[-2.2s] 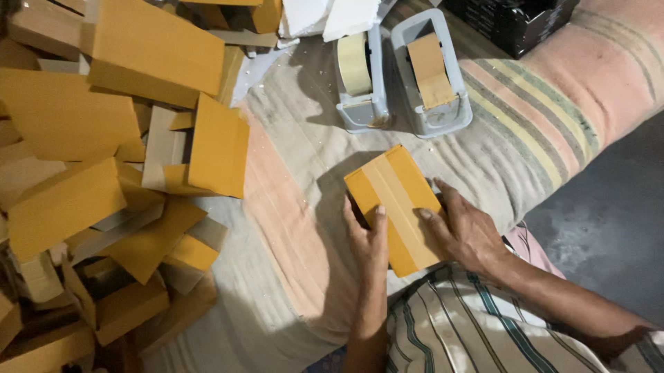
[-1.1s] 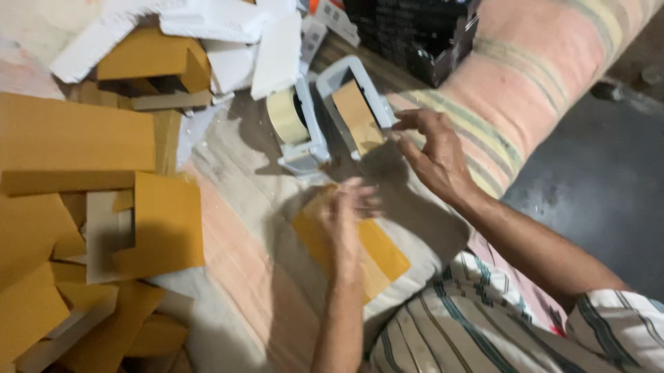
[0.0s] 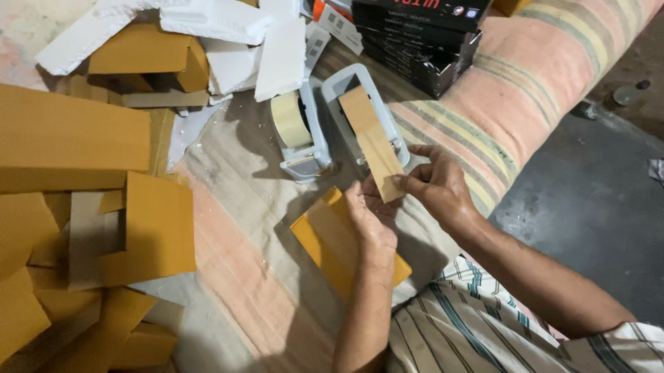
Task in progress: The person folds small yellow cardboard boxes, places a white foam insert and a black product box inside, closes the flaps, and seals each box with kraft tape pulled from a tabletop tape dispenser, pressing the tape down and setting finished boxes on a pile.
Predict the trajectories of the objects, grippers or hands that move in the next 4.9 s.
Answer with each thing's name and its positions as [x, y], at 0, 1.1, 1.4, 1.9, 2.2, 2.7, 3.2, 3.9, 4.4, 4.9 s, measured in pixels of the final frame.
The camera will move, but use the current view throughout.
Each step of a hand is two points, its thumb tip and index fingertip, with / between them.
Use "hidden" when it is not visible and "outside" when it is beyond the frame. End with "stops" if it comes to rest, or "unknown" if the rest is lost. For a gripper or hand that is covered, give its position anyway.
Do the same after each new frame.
small yellow cardboard box: [345, 247] [345, 247] [345, 247] [350, 245] [358, 236] [363, 236] [366, 238] [335, 229] [331, 225] [332, 232]
strip of kraft tape: hidden [410, 194] [376, 223] [325, 227] [311, 205] [312, 202] [312, 203] [317, 217] [325, 223] [331, 229]
left hand: [353, 183]/[380, 166] [407, 191]/[402, 183] [371, 213]/[368, 202] [307, 244]/[306, 227] [302, 222]/[292, 214] [302, 218]/[291, 208] [306, 221]/[294, 213] [317, 233]/[287, 219] [325, 238]/[300, 223] [327, 254]/[307, 238]
right hand: [398, 179]/[413, 148] [407, 208]/[402, 192] [414, 228]/[379, 213] [347, 225]/[348, 223] [328, 195]/[327, 172] [326, 193]/[320, 170] [326, 193]/[325, 171] [326, 234]/[332, 173] [332, 232]/[344, 196] [333, 250]/[352, 209]

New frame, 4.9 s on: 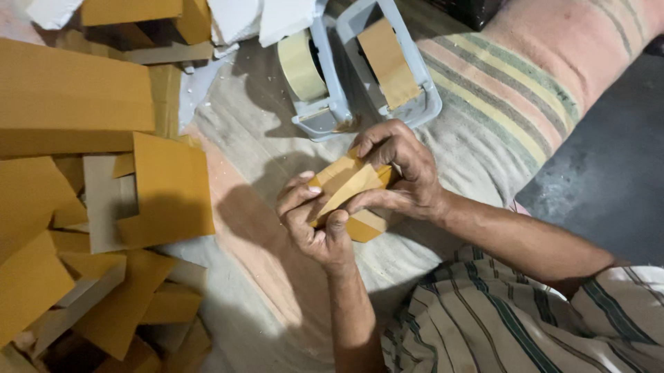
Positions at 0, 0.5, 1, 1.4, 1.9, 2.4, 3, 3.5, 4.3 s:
small yellow cardboard box: [352, 194] [351, 200] [368, 206] [372, 223] [370, 220] [363, 221] [317, 228] [324, 223] [349, 198]
strip of kraft tape: [349, 190] [347, 206] [367, 212] [376, 240] [376, 239] [369, 237] hidden hidden hidden
left hand: [344, 217]/[322, 200] [327, 212]/[320, 220] [342, 236]/[321, 210] [335, 253]/[333, 219] [327, 283]/[325, 219] [319, 266]/[316, 223] [246, 230]/[245, 217] [252, 228]/[256, 224] [279, 206]/[286, 203]
right hand: [352, 213]/[372, 166] [354, 199]/[381, 181] [368, 213]/[388, 166] [416, 195]/[399, 175] [445, 208]/[386, 173] [420, 189]/[376, 172] [351, 192]/[354, 160] [307, 223]/[295, 184] [305, 215]/[316, 195]

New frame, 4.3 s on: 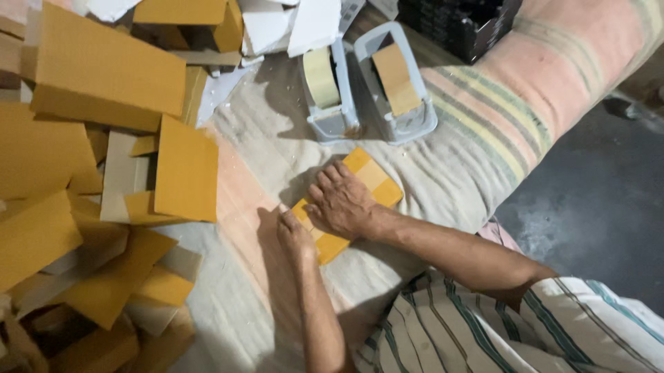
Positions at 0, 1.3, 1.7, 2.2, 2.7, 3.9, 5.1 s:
small yellow cardboard box: [347, 205] [348, 208] [350, 208] [345, 203] [342, 204] [343, 204] [332, 206]
left hand: [280, 204]/[286, 205] [297, 192]/[300, 202] [315, 183]/[313, 193] [363, 250]/[318, 205] [353, 248]/[310, 216] [297, 220]/[285, 208] [282, 265]/[281, 219]
right hand: [307, 210]/[318, 194] [340, 159]/[348, 157] [337, 174]/[346, 167] [345, 248]/[323, 195] [379, 222]/[359, 161] [313, 204]/[316, 193] [324, 218]/[330, 169]

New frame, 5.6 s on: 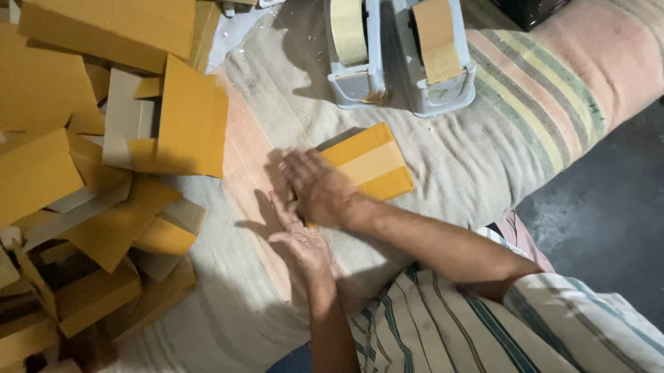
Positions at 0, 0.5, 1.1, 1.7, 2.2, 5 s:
small yellow cardboard box: [355, 173] [352, 174] [346, 177] [352, 188] [353, 193] hidden
left hand: [268, 241]/[271, 195] [332, 163]/[329, 149] [300, 185]/[284, 167] [314, 208]/[305, 192] [318, 202]/[303, 181] [335, 206]/[332, 200]
right hand: [289, 208]/[284, 166] [344, 164]/[353, 144] [378, 152]/[385, 113] [394, 219]/[365, 162] [392, 229]/[363, 176] outside

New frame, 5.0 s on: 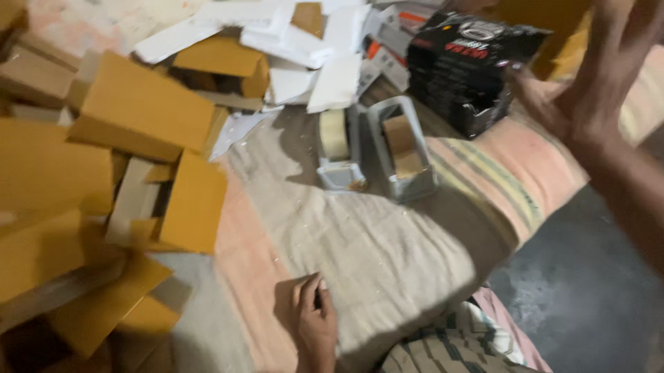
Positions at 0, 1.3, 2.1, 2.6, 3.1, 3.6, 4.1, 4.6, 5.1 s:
small yellow cardboard box: [143, 107] [143, 107] [142, 84] [265, 258] [344, 239] [322, 247] [320, 246] [319, 246] [324, 251]
left hand: [321, 282]/[318, 276] [201, 215]/[190, 204] [118, 101]/[94, 94] [274, 264]/[264, 252] [238, 353]/[236, 318] [259, 315]/[281, 284] [245, 294]/[258, 261] [282, 267]/[251, 243] [270, 265]/[266, 245]
right hand: [491, 104]/[561, 29] [321, 254]/[312, 236] [319, 255]/[311, 241] [343, 222]/[337, 212] [423, 226]/[410, 206] [389, 243]/[376, 226] [376, 221]/[366, 192] [357, 229]/[349, 183] [356, 219]/[349, 203]

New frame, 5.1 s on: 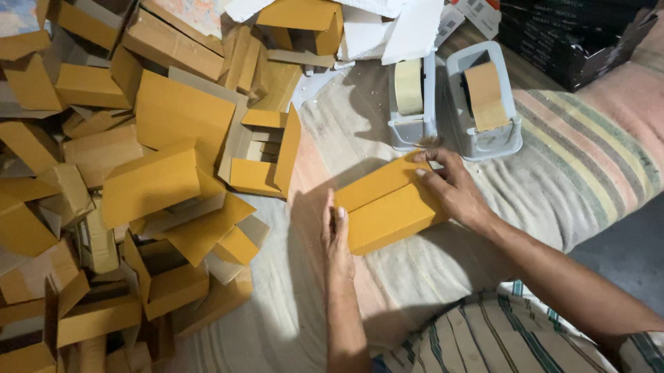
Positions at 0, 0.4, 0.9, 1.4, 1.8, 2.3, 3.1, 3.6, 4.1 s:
left hand: [338, 212]/[334, 195] [342, 206]/[350, 203] [358, 223]/[353, 210] [353, 243]/[361, 227] [376, 216]/[345, 209] [349, 215]/[339, 199] [344, 250]/[337, 208] [364, 247]/[339, 212] [367, 247]/[341, 213]
right hand: [426, 175]/[419, 159] [419, 171]/[421, 149] [409, 193]/[415, 153] [450, 214]/[427, 194] [425, 195]/[410, 183] [413, 209]/[408, 187] [437, 183]/[433, 174] stops

